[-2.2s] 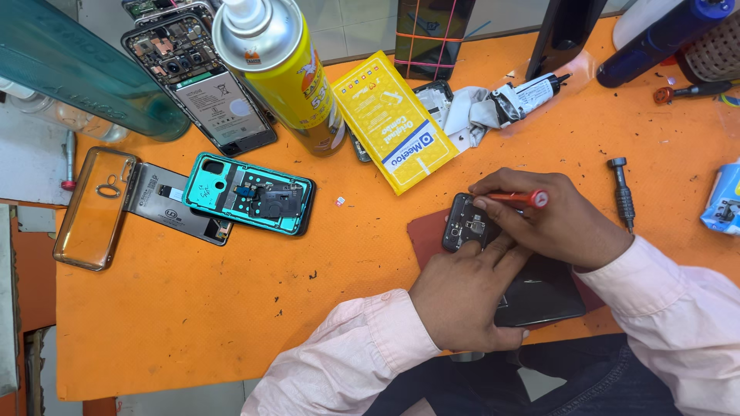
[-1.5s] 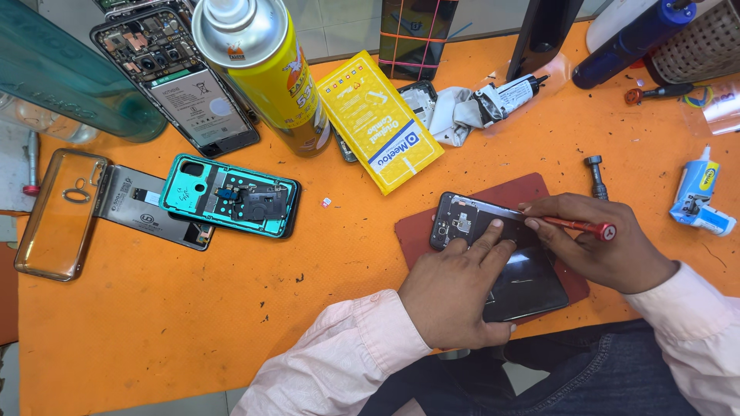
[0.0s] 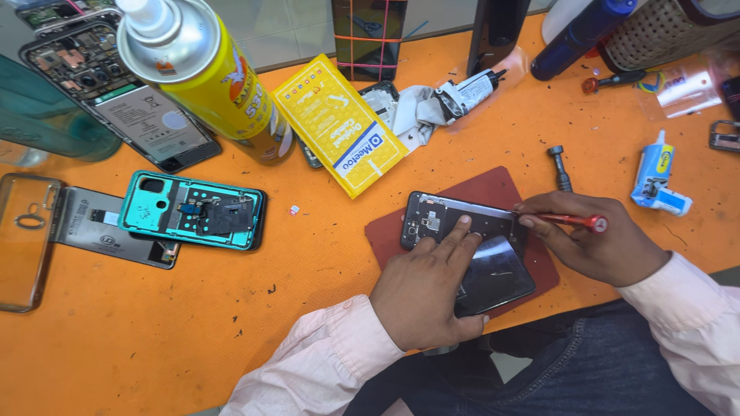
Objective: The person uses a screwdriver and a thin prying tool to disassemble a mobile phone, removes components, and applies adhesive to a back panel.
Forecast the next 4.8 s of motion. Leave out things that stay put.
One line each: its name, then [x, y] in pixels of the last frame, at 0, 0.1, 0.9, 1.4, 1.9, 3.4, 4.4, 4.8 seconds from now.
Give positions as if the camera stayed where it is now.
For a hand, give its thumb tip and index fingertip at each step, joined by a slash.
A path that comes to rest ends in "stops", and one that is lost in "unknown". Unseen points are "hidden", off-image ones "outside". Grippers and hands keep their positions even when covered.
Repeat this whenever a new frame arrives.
red precision screwdriver: [564, 218] [577, 220] [574, 221] [580, 248] [581, 254] [465, 220] [469, 265] [494, 262]
black phone display panel: [486, 277] [487, 276] [486, 277] [487, 278] [484, 278] [384, 195] [394, 196] [404, 204]
left hand: [475, 323]/[470, 236] [475, 322]/[470, 235] [473, 323]/[467, 237] [474, 322]/[467, 235] [477, 324]/[468, 236] [394, 185]/[383, 170] [403, 194]/[401, 171] [420, 204]/[411, 179]
right hand: [527, 229]/[522, 211] [538, 228]/[534, 212] [538, 226]/[542, 211] [544, 248]/[544, 235] [543, 255]/[543, 244] [431, 219]/[429, 205] [435, 271]/[430, 255] [457, 270]/[453, 256]

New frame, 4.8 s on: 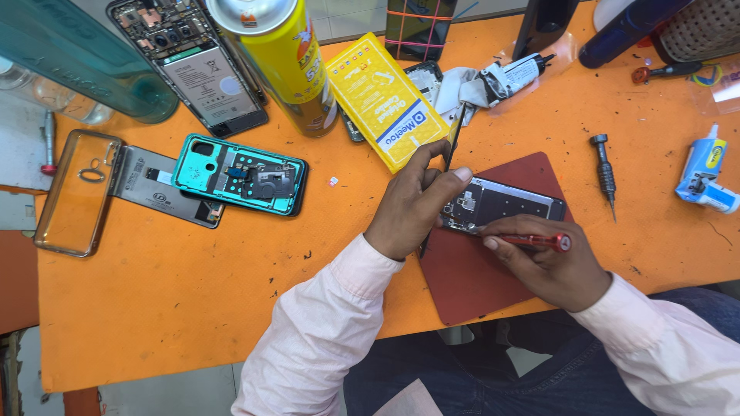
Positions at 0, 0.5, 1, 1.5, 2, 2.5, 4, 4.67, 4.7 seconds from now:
red precision screwdriver: [530, 240] [566, 259] [565, 259] [559, 261] [586, 275] [531, 224] [573, 262] [600, 269] [608, 271]
black phone display panel: [444, 176] [466, 187] [473, 197] [483, 206] [481, 208] [476, 203] [462, 195] stops
left hand: [463, 174]/[451, 153] [482, 198]/[470, 170] [486, 205]/[490, 175] [498, 216]/[494, 187] [499, 217]/[490, 186] [495, 213]/[494, 185] [480, 200]/[476, 177] [486, 203]/[479, 178] [486, 204]/[479, 179]
right hand: [491, 247]/[487, 232] [527, 259]/[521, 246] [524, 264]/[517, 245] [515, 261]/[511, 241] [546, 269]/[542, 254] [510, 248]/[509, 231] [543, 262]/[533, 245] [561, 271]/[553, 258] [568, 274]/[558, 259]

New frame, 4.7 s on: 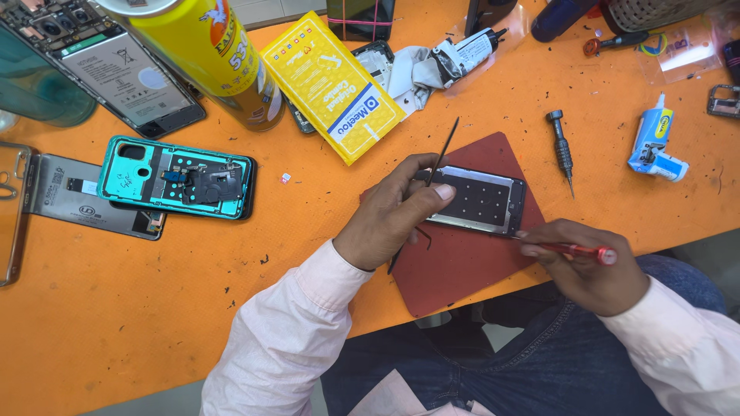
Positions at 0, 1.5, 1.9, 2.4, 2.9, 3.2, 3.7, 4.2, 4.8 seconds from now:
red precision screwdriver: [571, 250] [589, 200] [591, 200] [578, 214] [575, 218] [563, 224] [574, 206] [566, 193] [568, 198]
black phone display panel: [428, 185] [447, 201] [446, 202] stops
left hand: [446, 193]/[440, 165] [462, 211]/[459, 183] stops
right hand: [534, 255]/[524, 242] [552, 209]/[550, 205] [551, 207]/[552, 204] [539, 224]/[539, 220] [539, 227]/[535, 221] [523, 232]/[519, 229] [532, 221]/[529, 220] stops

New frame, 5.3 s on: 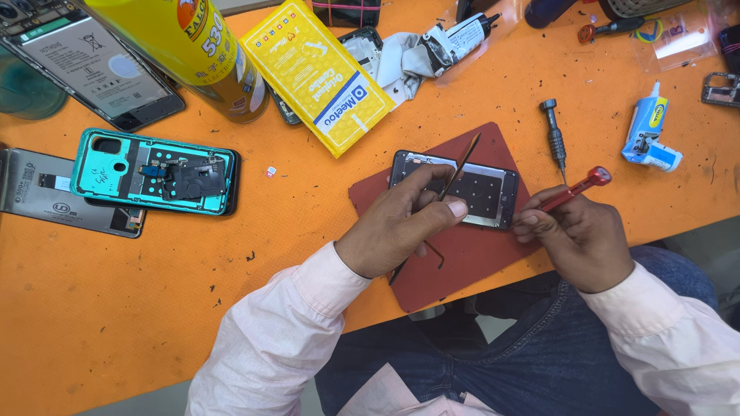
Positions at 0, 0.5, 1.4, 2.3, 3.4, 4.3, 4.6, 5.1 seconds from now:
red precision screwdriver: [564, 196] [568, 200] [578, 193] [571, 198] [562, 223] [570, 209] [580, 209] [520, 264]
right hand: [528, 214]/[523, 213] [530, 216]/[526, 215] [542, 208]/[539, 205] [533, 210]/[529, 208] [518, 229]/[520, 223] [525, 219]/[527, 218] [549, 205]/[541, 208] [513, 240]/[520, 229]

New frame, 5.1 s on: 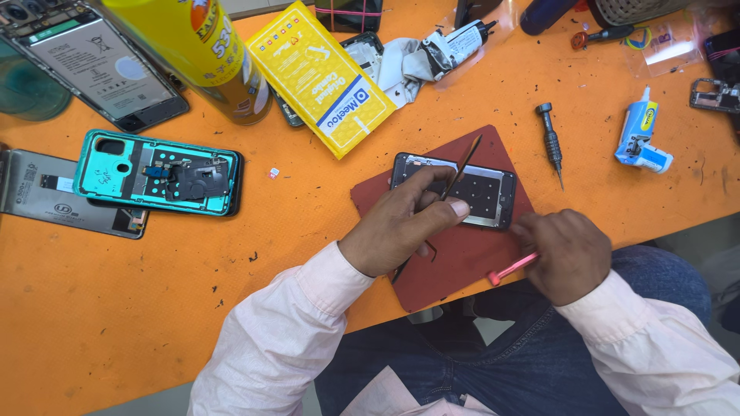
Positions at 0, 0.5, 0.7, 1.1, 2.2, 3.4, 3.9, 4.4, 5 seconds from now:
red precision screwdriver: [520, 263] [508, 290] [505, 286] [497, 285] [499, 288] [513, 287] [549, 240] [572, 125] [572, 125]
black phone display panel: [442, 199] [441, 201] [442, 200] [440, 201] [440, 200] [438, 196] [415, 184] [391, 172] [391, 166]
left hand: [461, 209]/[456, 178] [460, 209]/[455, 178] [461, 209]/[457, 177] [458, 208]/[456, 179] [458, 210]/[455, 177] [455, 205]/[457, 176] [426, 180]/[441, 153] [390, 152]/[414, 126] [386, 143]/[414, 117]
right hand: [512, 240]/[520, 229] [512, 276]/[487, 232] [518, 272]/[485, 233] [514, 269]/[471, 224] [501, 268]/[477, 229] [523, 273]/[505, 225] [557, 247]/[552, 215] [470, 255]/[467, 211] [473, 204]/[481, 155]

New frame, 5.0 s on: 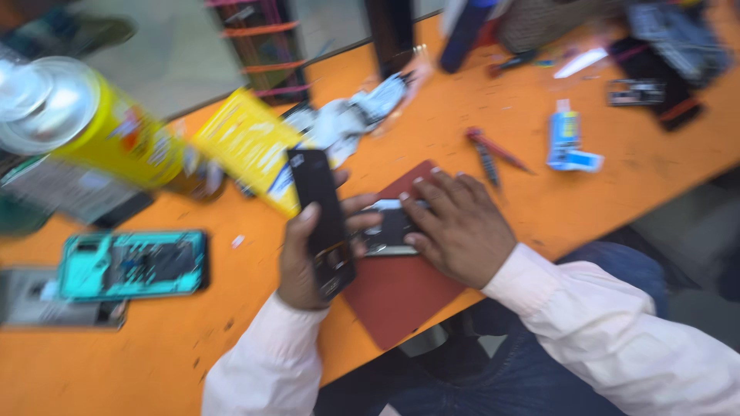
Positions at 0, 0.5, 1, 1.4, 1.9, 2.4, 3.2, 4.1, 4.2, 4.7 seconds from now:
black phone display panel: [321, 222] [336, 224] [344, 228] [345, 227] [347, 228] [344, 227] [386, 259] [374, 224] [363, 234] [371, 209]
left hand: [306, 206]/[340, 173] [326, 205]/[356, 173] [334, 209]/[366, 179] [337, 207]/[369, 180] [336, 208]/[372, 182] [332, 207]/[370, 181] [369, 233]/[427, 237] [396, 262]/[397, 190] [394, 243]/[402, 212] [400, 219]/[409, 195]
right hand: [411, 239]/[408, 194] [445, 231]/[445, 194] outside outside [591, 105]/[574, 97] [520, 141]/[503, 131] [448, 243]/[438, 187] [445, 218]/[434, 221] [429, 237]/[422, 237] [422, 232]/[421, 217]

